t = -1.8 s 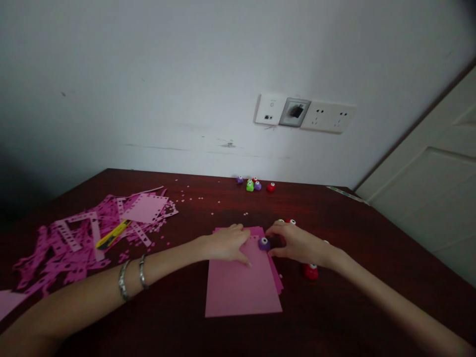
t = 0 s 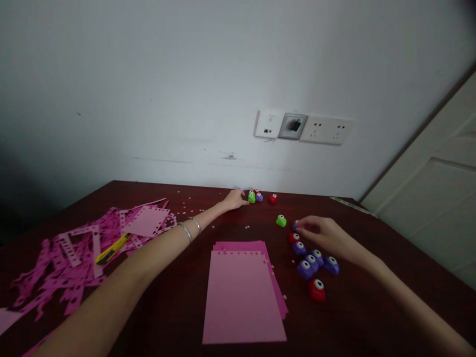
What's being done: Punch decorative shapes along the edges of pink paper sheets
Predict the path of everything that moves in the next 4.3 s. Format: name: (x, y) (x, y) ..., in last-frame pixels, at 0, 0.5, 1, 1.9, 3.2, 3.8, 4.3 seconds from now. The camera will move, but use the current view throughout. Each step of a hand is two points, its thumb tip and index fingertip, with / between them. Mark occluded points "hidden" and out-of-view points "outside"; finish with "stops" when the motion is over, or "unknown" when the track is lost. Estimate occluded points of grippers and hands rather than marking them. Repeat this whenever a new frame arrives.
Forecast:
green craft punch: (251, 198) (252, 198) (252, 201) (263, 256) (279, 266) (276, 266) (276, 265)
left hand: (249, 204)/(246, 199) (253, 203)/(249, 201) (253, 205)/(248, 203) (258, 263)/(257, 254) (245, 262)/(248, 254) (244, 251)/(245, 252) (244, 250)/(245, 251)
right hand: (298, 229)/(296, 229) (293, 249)/(289, 253) (291, 249)/(288, 253) (268, 266)/(263, 255) (288, 272)/(280, 267) (285, 273)/(276, 266) (284, 272)/(275, 267)

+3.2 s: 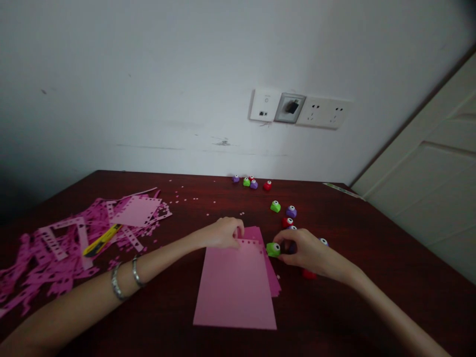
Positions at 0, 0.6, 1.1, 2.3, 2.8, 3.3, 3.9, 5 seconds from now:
light pink paper sheet: (235, 281) (234, 275) (234, 274) (234, 273) (234, 273) (234, 273) (235, 270) (236, 276)
green craft punch: (274, 250) (271, 251) (270, 250) (269, 250) (269, 250) (268, 249) (267, 250) (262, 252)
left hand: (239, 247)/(242, 239) (239, 237)/(240, 238) (238, 236)/(240, 237) (238, 236)/(239, 235) (237, 236)/(239, 235) (238, 235)/(239, 235) (237, 234)/(239, 234) (248, 268)/(242, 248)
right hand: (281, 254)/(274, 250) (278, 255)/(269, 250) (277, 255)/(269, 251) (276, 255)/(268, 249) (274, 254)/(267, 249) (274, 254)/(268, 248) (274, 254)/(267, 249) (268, 256)/(261, 252)

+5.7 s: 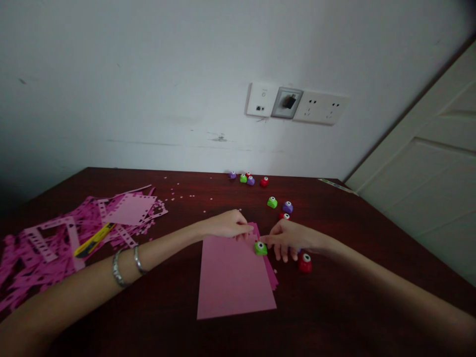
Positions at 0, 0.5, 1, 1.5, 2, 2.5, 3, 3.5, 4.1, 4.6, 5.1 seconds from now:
green craft punch: (260, 248) (260, 249) (260, 249) (261, 250) (261, 249) (298, 211) (305, 214) stops
purple craft punch: (233, 176) (233, 176) (233, 176) (233, 176) (233, 176) (233, 176) (233, 176) (233, 176) (232, 176) (242, 175) (263, 245)
left hand: (256, 229)/(245, 240) (270, 251)/(252, 255) (268, 252)/(252, 253) (262, 257)/(249, 240) (252, 279)/(252, 238) (251, 279)/(250, 239) (252, 279)/(249, 238) (240, 191)/(233, 180) (235, 177)/(231, 177) (242, 180)/(242, 175) (260, 254)/(265, 240)
right hand: (258, 239)/(271, 254) (255, 245)/(272, 262) (252, 244)/(273, 262) (259, 241)/(271, 250) (264, 253)/(262, 250) (299, 215)/(299, 211) (305, 216)/(306, 214) (310, 216)/(307, 214) (302, 231)/(297, 232) (300, 226)/(295, 228) (280, 254)/(270, 238)

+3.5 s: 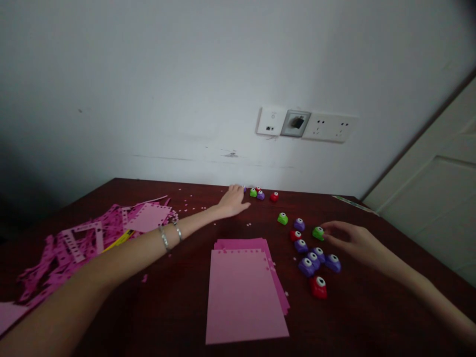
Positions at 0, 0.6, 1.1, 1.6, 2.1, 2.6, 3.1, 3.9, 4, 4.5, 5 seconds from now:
purple craft punch: (244, 189) (243, 189) (253, 189) (274, 261) (277, 270) (281, 263) (284, 266) (284, 265) stops
left hand: (251, 205)/(244, 193) (245, 191)/(241, 190) (253, 194)/(253, 189) (270, 270)/(276, 256) (274, 283)/(280, 266) (267, 257)/(270, 248) (245, 263)/(244, 248) (246, 250)/(248, 251) (246, 249)/(248, 250) (246, 247)/(246, 247) (246, 246)/(246, 246)
right hand: (323, 235)/(320, 232) (315, 251)/(310, 251) (313, 245)/(307, 246) (291, 272)/(280, 254) (285, 280)/(272, 268) (285, 271)/(283, 263) (290, 272)/(288, 265) (289, 271)/(287, 263) (287, 271)/(285, 263) stops

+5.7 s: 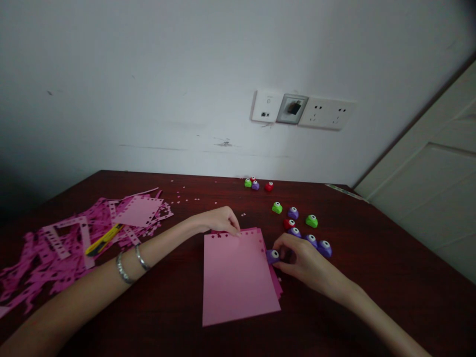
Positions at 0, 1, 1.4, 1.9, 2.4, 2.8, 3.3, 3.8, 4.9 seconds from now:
left hand: (239, 237)/(239, 236) (239, 237)/(240, 236) (241, 238)/(240, 236) (250, 280)/(249, 245) (254, 274)/(247, 247) (261, 240)/(248, 250) (274, 261)/(257, 266) stops
right hand: (278, 261)/(274, 254) (276, 263)/(272, 258) (274, 264)/(267, 258) (275, 263)/(265, 258) (273, 261)/(267, 253) (265, 252)/(281, 262) (264, 259)/(282, 270) (273, 261)/(278, 267) (271, 260)/(277, 268)

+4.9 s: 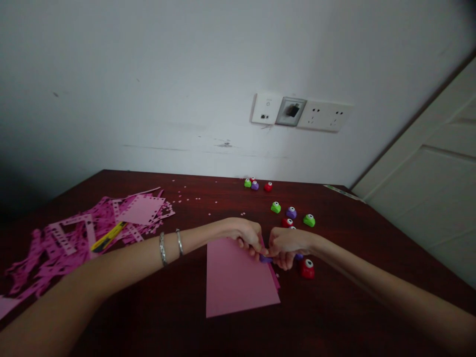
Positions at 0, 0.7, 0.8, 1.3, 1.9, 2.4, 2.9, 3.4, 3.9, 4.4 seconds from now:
purple craft punch: (266, 257) (265, 257) (265, 258) (265, 256) (269, 255) (276, 217) stops
left hand: (269, 258)/(259, 261) (270, 258)/(258, 258) (269, 263)/(259, 250) (254, 276)/(249, 239) (253, 275)/(249, 243) (252, 275)/(246, 247) (253, 276)/(248, 241) (249, 197)/(244, 192) (248, 187)/(246, 185) (249, 184)/(245, 181)
right hand: (269, 257)/(275, 264) (266, 255)/(278, 268) (264, 253)/(278, 268) (273, 263)/(267, 249) (276, 261)/(271, 254) (280, 220)/(281, 219) (280, 222)/(279, 218) (288, 229)/(282, 224) (291, 237)/(283, 235) (292, 234)/(285, 231)

